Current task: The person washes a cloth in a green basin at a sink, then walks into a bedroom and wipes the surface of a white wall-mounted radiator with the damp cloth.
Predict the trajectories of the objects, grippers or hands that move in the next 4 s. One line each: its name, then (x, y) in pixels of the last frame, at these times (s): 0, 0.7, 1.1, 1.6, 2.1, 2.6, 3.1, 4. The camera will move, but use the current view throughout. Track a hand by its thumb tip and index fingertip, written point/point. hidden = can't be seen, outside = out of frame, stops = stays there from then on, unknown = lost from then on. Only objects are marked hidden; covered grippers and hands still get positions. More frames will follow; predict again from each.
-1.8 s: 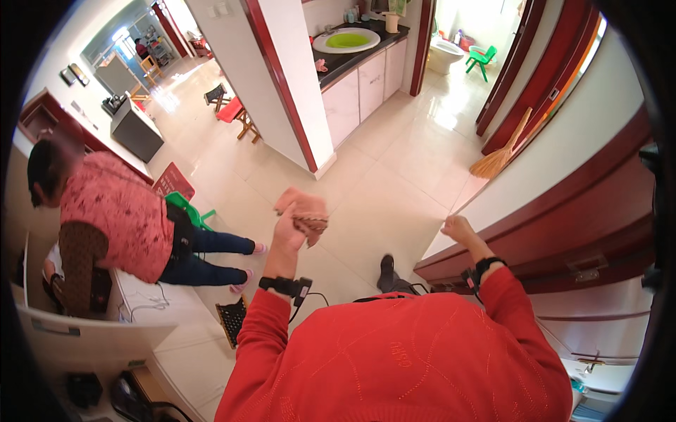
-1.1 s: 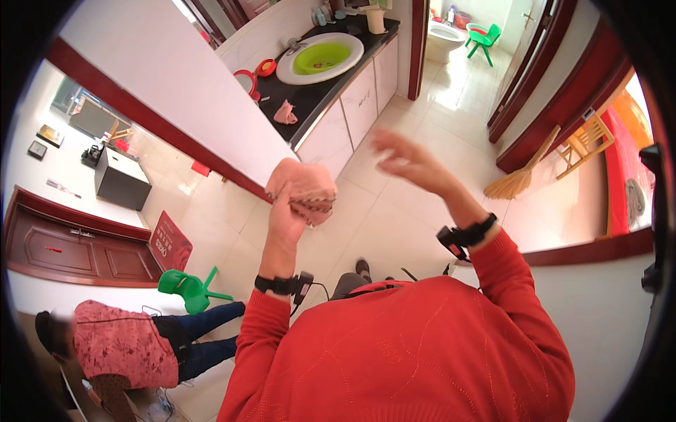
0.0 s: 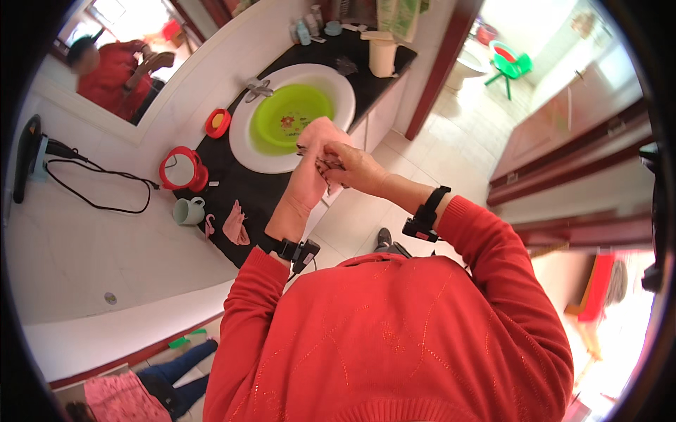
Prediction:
pink cloth with dark trim: (323, 142) (305, 121) (304, 126) (301, 134) (305, 142) (293, 143) (296, 139) (289, 146)
left hand: (319, 139)/(335, 140) (286, 129)/(284, 123) (291, 134)/(274, 126) (307, 149)/(291, 134) (302, 146)/(286, 138) (280, 135)/(290, 133) (287, 135)/(289, 134) (278, 141)/(287, 136)
right hand: (328, 173)/(320, 148) (320, 90)/(320, 95) (318, 105)/(310, 98) (317, 142)/(305, 133) (310, 128)/(296, 119) (284, 139)/(287, 141) (283, 129)/(282, 129) (283, 138)/(282, 140)

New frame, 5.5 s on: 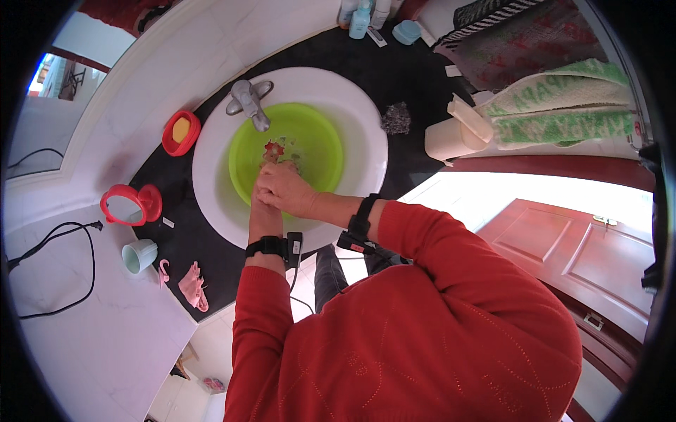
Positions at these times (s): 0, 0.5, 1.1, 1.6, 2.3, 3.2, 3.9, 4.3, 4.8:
pink cloth with dark trim: (277, 175) (274, 172) (286, 163) (300, 164) (305, 160) (301, 162) (308, 169) (309, 158) (306, 161)
left hand: (253, 175)/(269, 164) (271, 166)/(277, 155) (262, 164)/(275, 155) (292, 153)/(290, 154) (282, 159)/(290, 152) (283, 152)/(292, 154) (279, 156)/(293, 153) (291, 149)/(298, 152) (290, 155)/(296, 151)
right hand: (263, 191)/(267, 189) (271, 181)/(271, 175) (297, 156)/(300, 138) (288, 157)/(279, 150) (300, 137)/(300, 131) (289, 147)/(281, 143) (289, 160)/(291, 155) (292, 136)/(292, 132) (293, 145)/(287, 144)

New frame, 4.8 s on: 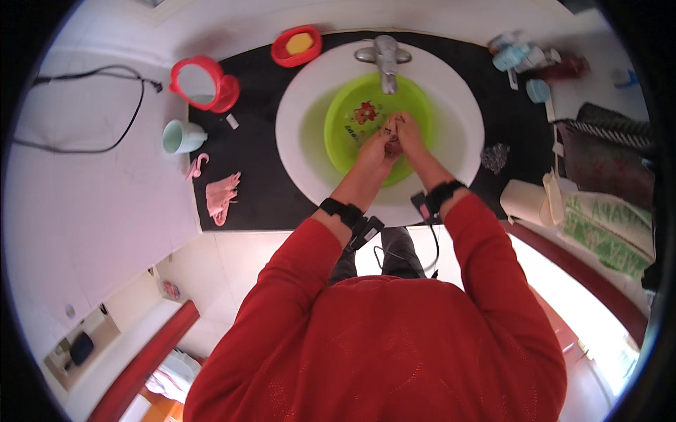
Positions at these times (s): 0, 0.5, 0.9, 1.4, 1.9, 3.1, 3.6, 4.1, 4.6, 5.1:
pink cloth with dark trim: (392, 141) (365, 140) (383, 132) (383, 131) (381, 138) (387, 131) (375, 137) (368, 144) (362, 153) (364, 141)
left hand: (384, 127)/(391, 127) (357, 124)/(371, 125) (378, 134)/(381, 133) (367, 125)/(373, 124) (331, 137)/(317, 106) (370, 134)/(371, 129) (363, 124)/(359, 124) (365, 124)/(380, 129) (364, 130)/(380, 135) (353, 127)/(367, 130)
right hand: (391, 121)/(385, 116) (367, 132)/(369, 127) (393, 113)/(395, 114) (405, 118)/(408, 112) (418, 139)/(432, 116) (401, 129)/(400, 122) (386, 129)/(391, 122) (368, 121)/(372, 118) (358, 138)/(363, 135) (369, 129)/(371, 120)

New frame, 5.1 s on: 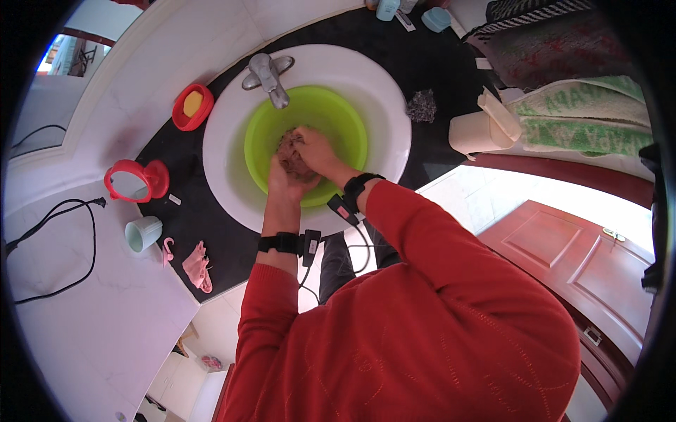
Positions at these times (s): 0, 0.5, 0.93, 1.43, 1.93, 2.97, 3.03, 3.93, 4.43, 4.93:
pink cloth with dark trim: (297, 156) (304, 151) (300, 155) (293, 155) (303, 145) (318, 144) (317, 145) (327, 135) (312, 145) (311, 115)
left hand: (279, 150)/(294, 145) (286, 142)/(296, 139) (286, 146)/(298, 138) (277, 147)/(294, 141) (289, 145)/(283, 141) (311, 153)/(298, 132) (314, 150)/(297, 123) (299, 147)/(297, 135) (326, 158)/(311, 139) (325, 133)/(296, 111)
right hand: (294, 144)/(293, 135) (291, 126)/(289, 127) (289, 143)/(291, 141) (290, 149)/(291, 139) (314, 129)/(312, 117) (310, 127)/(300, 126) (308, 126)/(297, 127) (327, 111)/(326, 103) (323, 131)/(317, 123) (300, 107)/(280, 94)

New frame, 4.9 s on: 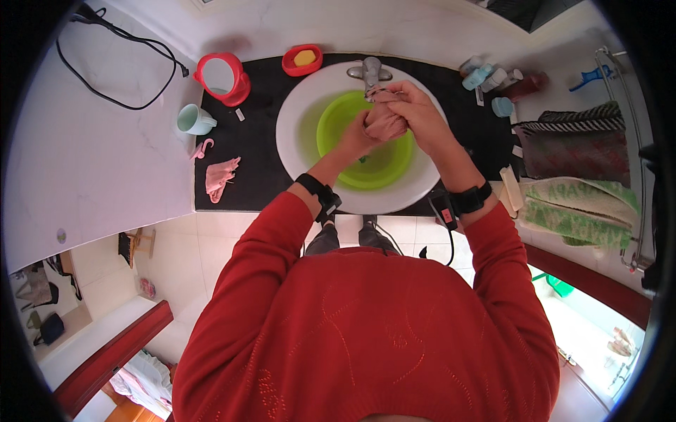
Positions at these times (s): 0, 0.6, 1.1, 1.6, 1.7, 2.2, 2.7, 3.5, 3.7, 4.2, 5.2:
pink cloth with dark trim: (386, 118) (369, 104) (389, 100) (389, 106) (388, 106) (379, 123) (381, 112) (382, 124) (387, 120) stops
left hand: (386, 138)/(374, 112) (363, 94)/(356, 70) (370, 113)/(363, 81) (389, 113)/(393, 106) (382, 107)/(388, 105) (381, 103)/(389, 107) (388, 108)/(382, 105) (390, 139)/(383, 135) (386, 129)/(381, 123) (381, 131)/(378, 120) (415, 132)/(395, 127)
right hand: (391, 105)/(383, 90) (395, 127)/(405, 90) (408, 112)/(400, 84) (402, 104)/(398, 91) (398, 103)/(400, 96) (388, 113)/(392, 111) (403, 131)/(393, 107) (388, 123)/(384, 103) (384, 120)/(387, 111) (382, 128)/(383, 120) (408, 98)/(385, 79)

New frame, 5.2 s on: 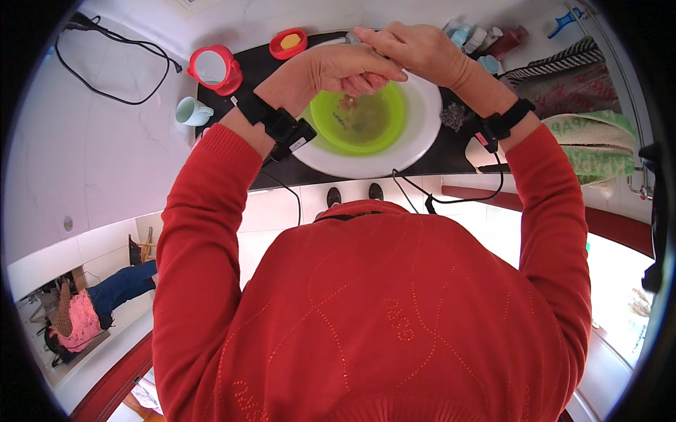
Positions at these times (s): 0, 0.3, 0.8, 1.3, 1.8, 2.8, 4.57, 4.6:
pink cloth with dark trim: (369, 70) (383, 56) (376, 76) (374, 73) (377, 65) hidden (383, 64) (383, 63)
left hand: (399, 79)/(379, 76) (396, 73)/(382, 71) (380, 81)/(370, 82) (374, 83)/(364, 74) (390, 83)/(385, 80) (402, 89)/(391, 90) (377, 62)/(380, 56) (375, 58)/(379, 53)
right hand: (388, 52)/(362, 35) (389, 50)/(376, 37) (379, 75)/(377, 66) (378, 76)/(369, 56) (384, 68)/(358, 51) (390, 72)/(359, 51) (393, 69)/(381, 48) (393, 70)/(380, 47)

